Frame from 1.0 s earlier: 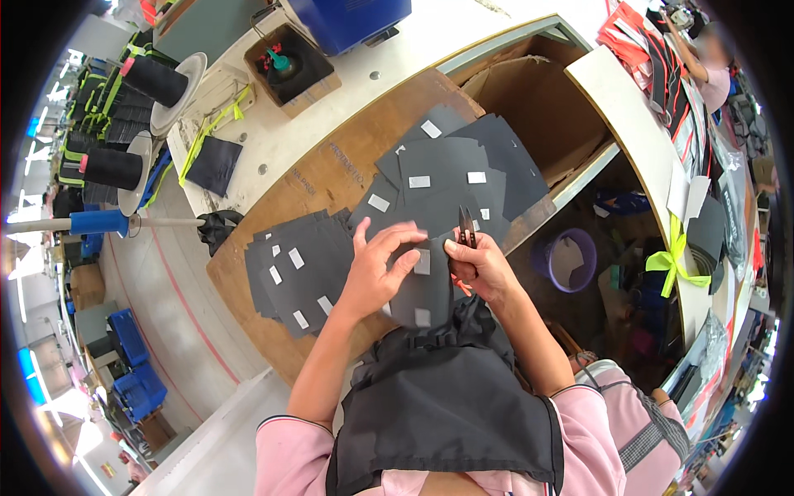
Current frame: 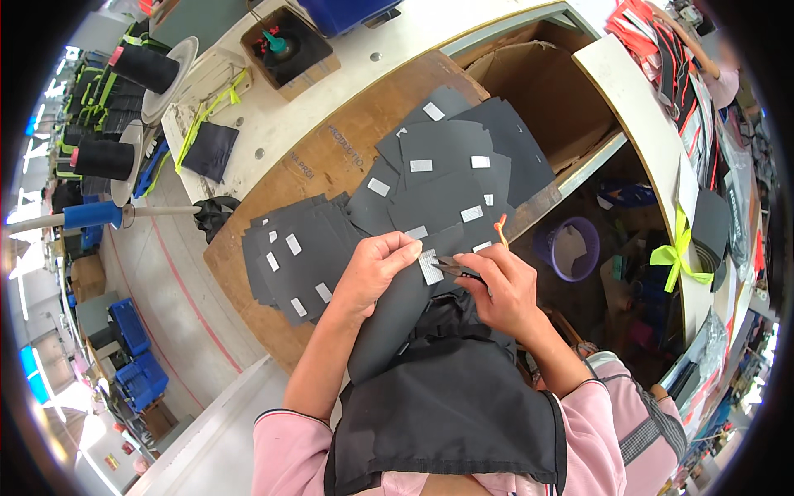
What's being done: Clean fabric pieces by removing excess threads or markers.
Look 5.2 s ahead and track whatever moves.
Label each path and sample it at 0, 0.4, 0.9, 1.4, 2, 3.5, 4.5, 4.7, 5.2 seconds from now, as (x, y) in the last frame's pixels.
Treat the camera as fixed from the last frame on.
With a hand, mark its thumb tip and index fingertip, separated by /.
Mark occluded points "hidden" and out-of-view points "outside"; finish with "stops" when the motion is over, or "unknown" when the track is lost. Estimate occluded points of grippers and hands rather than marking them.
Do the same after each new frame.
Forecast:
dark gray fabric piece with white patches: (395, 310) (396, 310) (391, 313) (366, 317) (357, 310) (313, 261) stops
dark gray fabric piece with white patches: (447, 226) (447, 226) (447, 226) (447, 226) (447, 226) (431, 266) (419, 255) (421, 257) (430, 270)
thread snips with orange ribbon: (459, 269) (456, 269) (456, 262) (427, 274) (438, 259) (459, 246) (476, 232) (483, 233) (483, 240)
left hand: (419, 243)/(421, 255) (424, 247)/(426, 258) (407, 253)/(410, 260) (389, 249)/(390, 260) (371, 257)/(373, 264) (423, 221)/(430, 226) (389, 225)/(378, 197) (416, 252)/(408, 198) (421, 253)/(418, 225)
right hand: (462, 279)/(464, 258) (458, 279)/(461, 257) (458, 266)/(460, 250) (425, 283)/(425, 261) (441, 262)/(444, 246) (455, 252)/(462, 231) (452, 237)/(459, 243) (459, 235)/(466, 247) (465, 239)/(472, 254)

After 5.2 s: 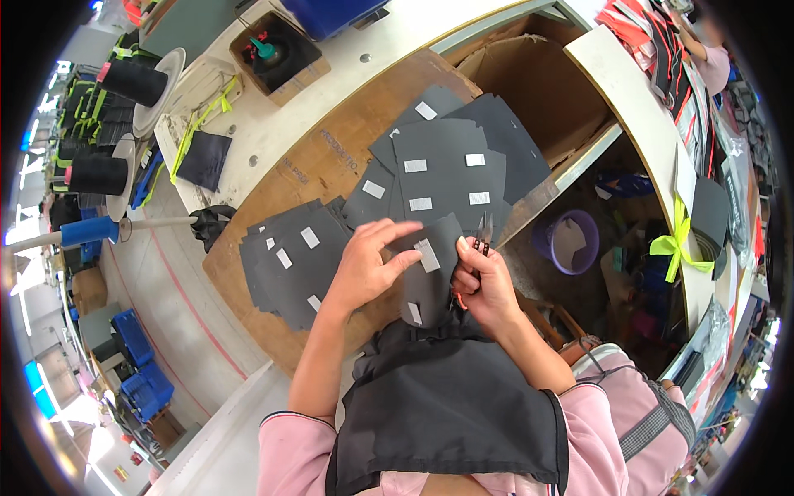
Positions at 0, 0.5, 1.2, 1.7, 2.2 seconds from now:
dark gray fabric piece with white patches: (428, 273) (411, 278) (400, 295) (401, 292) (385, 231)
thread snips with orange ribbon: (481, 239) (460, 263) (456, 271) (467, 276) (452, 216)
left hand: (419, 255)/(415, 226) (419, 247)/(417, 256) (422, 263)/(418, 270) (413, 249)/(414, 259) (355, 244)/(367, 223)
right hand: (463, 238)/(470, 254) (465, 272)/(464, 251) (468, 284)/(460, 266) (472, 277)/(471, 257) (443, 205)/(418, 211)

